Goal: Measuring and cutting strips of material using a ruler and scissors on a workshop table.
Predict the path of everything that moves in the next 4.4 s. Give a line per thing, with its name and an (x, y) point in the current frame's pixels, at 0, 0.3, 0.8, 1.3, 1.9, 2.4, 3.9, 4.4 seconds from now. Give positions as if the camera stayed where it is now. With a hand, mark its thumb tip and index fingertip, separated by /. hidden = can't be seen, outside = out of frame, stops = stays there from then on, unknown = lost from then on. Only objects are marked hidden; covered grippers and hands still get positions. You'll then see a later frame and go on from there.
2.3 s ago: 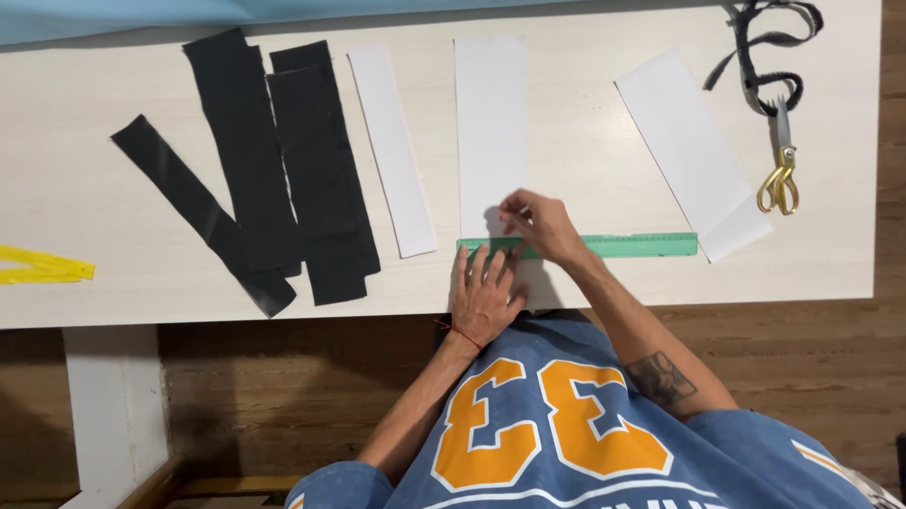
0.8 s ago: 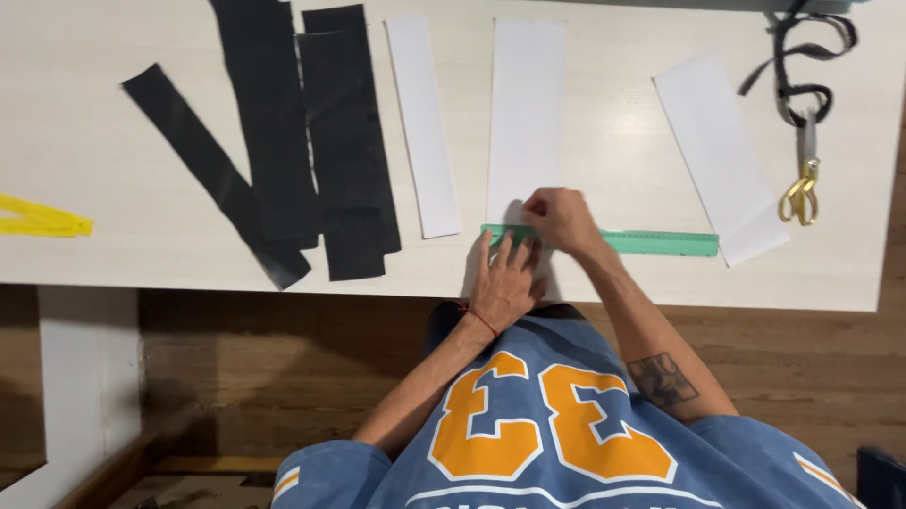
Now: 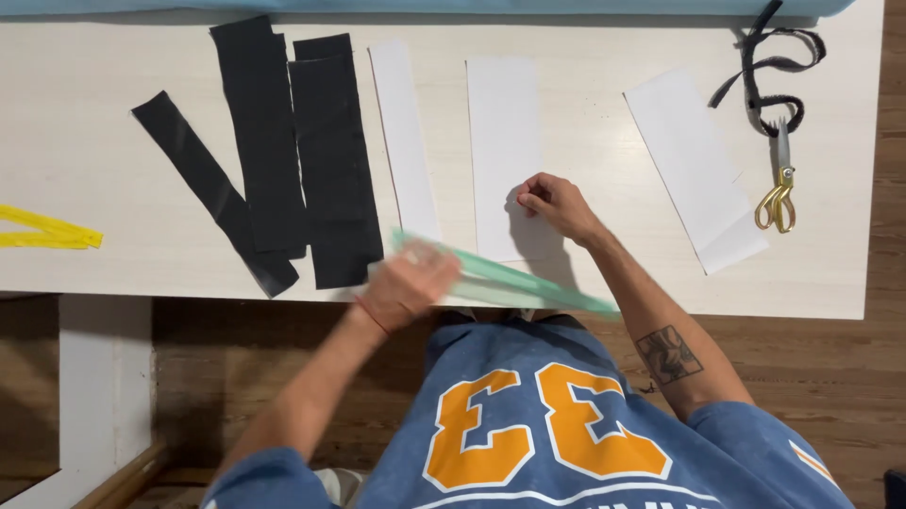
green plastic ruler: (503, 274) (479, 229) (493, 194) (497, 194) (495, 178) (494, 170) stops
small red chalk: (520, 197) (522, 199) hidden hidden hidden hidden (549, 191) (530, 147)
left hand: (445, 264)/(451, 259) (454, 151)/(445, 159) (491, 161)/(486, 124) (505, 233)/(499, 152) (506, 213)/(494, 131) stops
right hand: (521, 199)/(521, 198) (521, 201)/(520, 199) (519, 200)/(519, 200) (521, 197)/(520, 196) (522, 197)/(521, 198) (522, 197)/(521, 198) (550, 183)/(547, 182) (524, 145)/(529, 141)

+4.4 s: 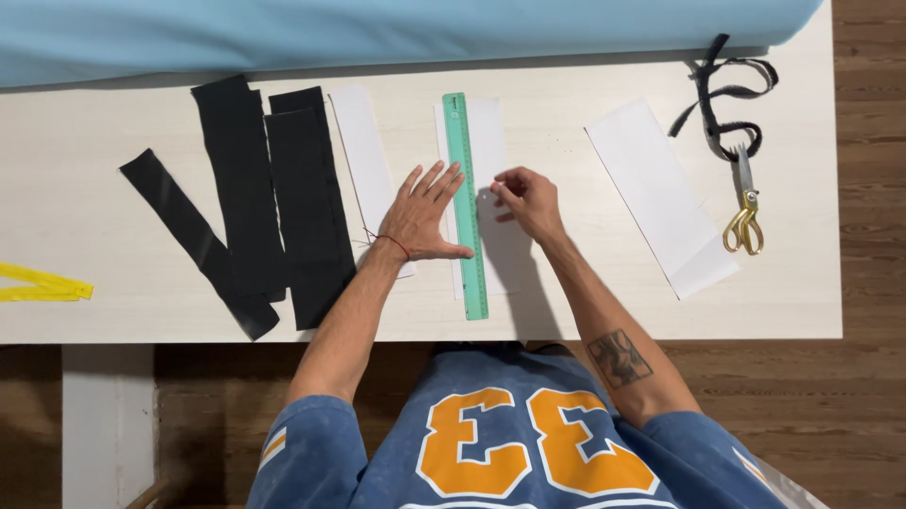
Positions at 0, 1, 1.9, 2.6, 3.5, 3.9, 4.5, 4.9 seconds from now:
green plastic ruler: (466, 206) (470, 207) (468, 207) (470, 204) (404, 190) stops
small red chalk: (495, 187) hidden hidden (508, 300) (570, 263) stops
left hand: (477, 257)/(465, 176) (476, 256)/(463, 177) (475, 258)/(462, 177) (477, 258)/(464, 176) (472, 300)/(455, 281) (471, 294)/(452, 271) (444, 291)/(447, 282) (476, 309)/(474, 286)
right hand: (490, 185)/(496, 180) (479, 142)/(480, 139) (480, 155)/(483, 153) (505, 300)/(507, 295) (718, 238)/(731, 230) (744, 237)/(752, 232) (740, 236)/(757, 228) (747, 246)/(787, 222)

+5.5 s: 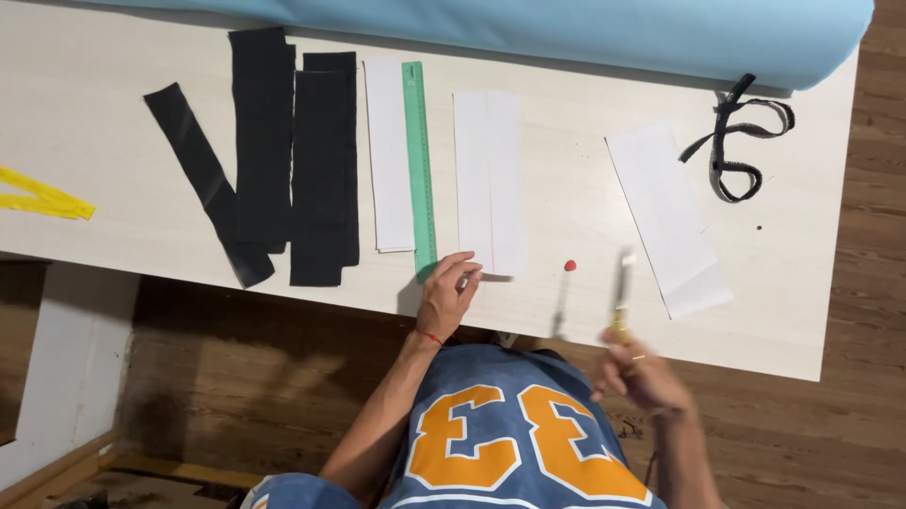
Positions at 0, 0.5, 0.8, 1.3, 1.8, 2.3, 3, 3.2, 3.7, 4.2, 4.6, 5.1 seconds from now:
gold-handled scissors: (621, 314) (516, 318) (509, 310) (510, 313) (509, 313) (509, 307) (506, 299) (506, 299) (506, 295) (504, 288) stops
white sheet of material: (490, 184) (490, 183) (486, 186) (486, 187) (487, 188) (487, 191) (485, 198) (485, 200) stops
left hand: (478, 274)/(480, 266) (486, 272)/(479, 254) (494, 283)/(483, 257) (496, 282)/(483, 255) (498, 284)/(483, 255) (499, 290)/(484, 259) (495, 297)/(485, 265) (495, 297)/(486, 266) (494, 300)/(486, 268) (492, 303)/(485, 272) (494, 313)/(495, 299) (508, 331)/(503, 296)
right hand: (610, 347)/(599, 343) (519, 336)/(506, 360) (506, 331)/(504, 354) (504, 336)/(503, 356) (501, 337)/(503, 358) (505, 326)/(504, 346) (501, 321)/(500, 342) (501, 317)/(499, 339) (497, 310)/(498, 335) (494, 303)/(492, 325) (498, 298)/(492, 325) (489, 291)/(487, 316)

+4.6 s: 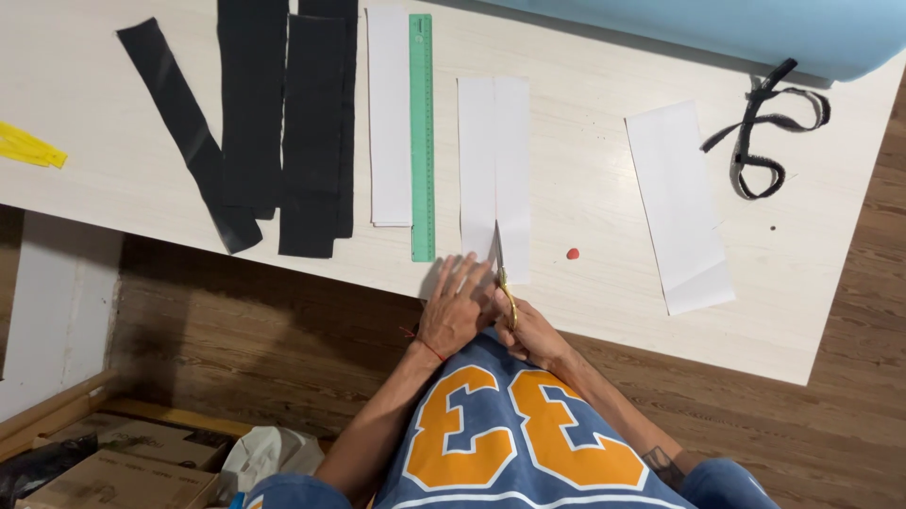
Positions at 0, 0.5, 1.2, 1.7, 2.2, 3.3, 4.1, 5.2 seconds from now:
gold-handled scissors: (503, 277) (502, 271) (498, 236) (498, 208) (500, 177) (501, 128) (613, 135) hidden
white sheet of material: (495, 181) (493, 183) (496, 184) (496, 185) (498, 186) (499, 186) (519, 187) (520, 186)
narrow white strip: hidden hidden hidden hidden hidden hidden (458, 201) (516, 189)
left hand: (489, 299)/(492, 285) (503, 318)/(500, 282) (506, 317)/(484, 304) (512, 316)/(495, 294) (513, 321)/(507, 281) (514, 321)/(510, 280) (461, 307)/(470, 296) (526, 291)/(522, 288)
right hand: (495, 286)/(487, 311) (487, 279)/(483, 302) (489, 248)/(487, 273) (489, 218)/(491, 244) (490, 184)/(493, 211) (488, 131)/(492, 160) (614, 173)/(627, 169) (523, 112)/(525, 79)

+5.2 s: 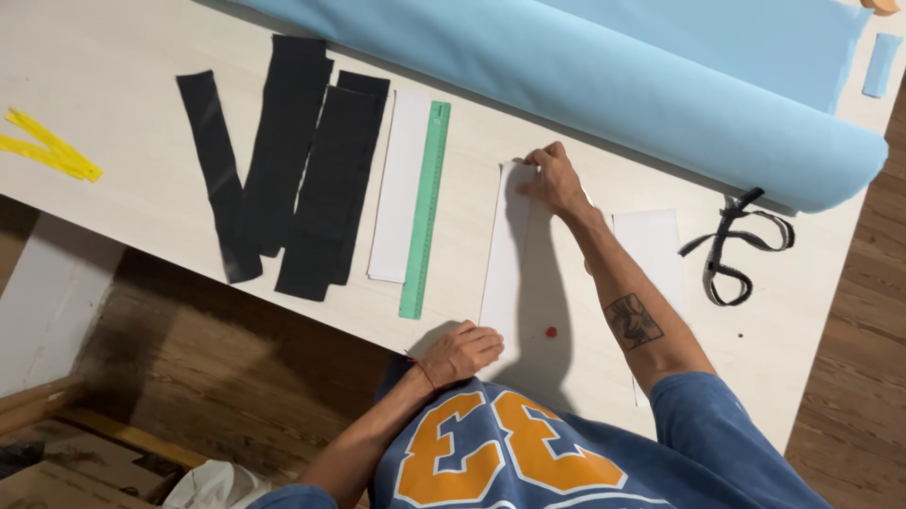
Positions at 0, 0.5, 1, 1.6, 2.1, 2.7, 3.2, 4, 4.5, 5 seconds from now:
green plastic ruler: (426, 209) (426, 209) (426, 209) (426, 209) (426, 209) (426, 209) (426, 209) (424, 206) (471, 221) (570, 307)
gold-handled scissors: hidden hidden (581, 218) (588, 215) (659, 258) (751, 375) stops
small red chalk: (551, 332) (551, 332) (551, 332) (551, 332) (551, 332) (551, 332) (538, 333) (517, 334) (531, 298) hidden
white sheet of material: (510, 254) (487, 233) (402, 182) stops
narrow white strip: (505, 257) (486, 235) (402, 185) hidden hidden hidden hidden hidden hidden hidden
white sheet with creased corner: (657, 276) (657, 276) (657, 276) (657, 276) (657, 276) (660, 298) (590, 214) (536, 235) stops
left hand: (502, 355)/(498, 352) (489, 332)/(481, 337) (396, 280)/(391, 277) (456, 305)/(455, 289) (607, 415)/(628, 394) (641, 385)/(638, 380) (538, 277)/(535, 271) (422, 304)/(400, 288) (472, 325)/(468, 318) (589, 382)/(585, 364)
right hand: (521, 189)/(526, 161) (497, 156)/(503, 147) (418, 115)/(424, 86) (579, 242)/(597, 217) (641, 266)/(648, 249) (734, 376)/(756, 366) (547, 338)/(542, 318) (512, 342)/(514, 321) (532, 292)/(515, 297) (583, 355)/(602, 325)

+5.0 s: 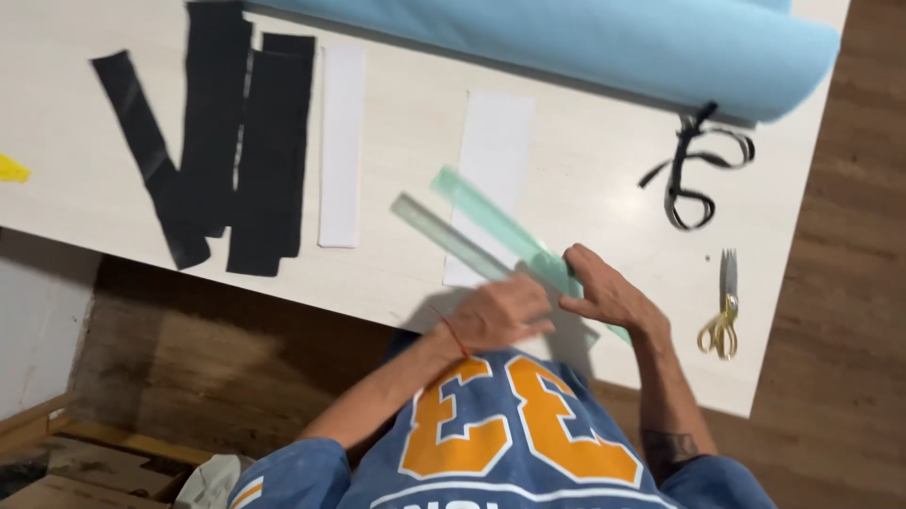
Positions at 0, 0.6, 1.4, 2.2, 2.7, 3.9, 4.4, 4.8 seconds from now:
green plastic ruler: (531, 254) (558, 286) (561, 286) (558, 284) stops
left hand: (554, 326)/(549, 308) (489, 319)/(496, 288) (488, 318)/(498, 289) (487, 318)/(496, 288) (488, 317)/(495, 288) (483, 314)/(481, 296) stops
right hand: (550, 301)/(567, 270) (591, 310)/(587, 278) (590, 310)/(593, 279) (594, 284)/(608, 269) (515, 261)/(514, 253) (484, 263)/(494, 260) stops

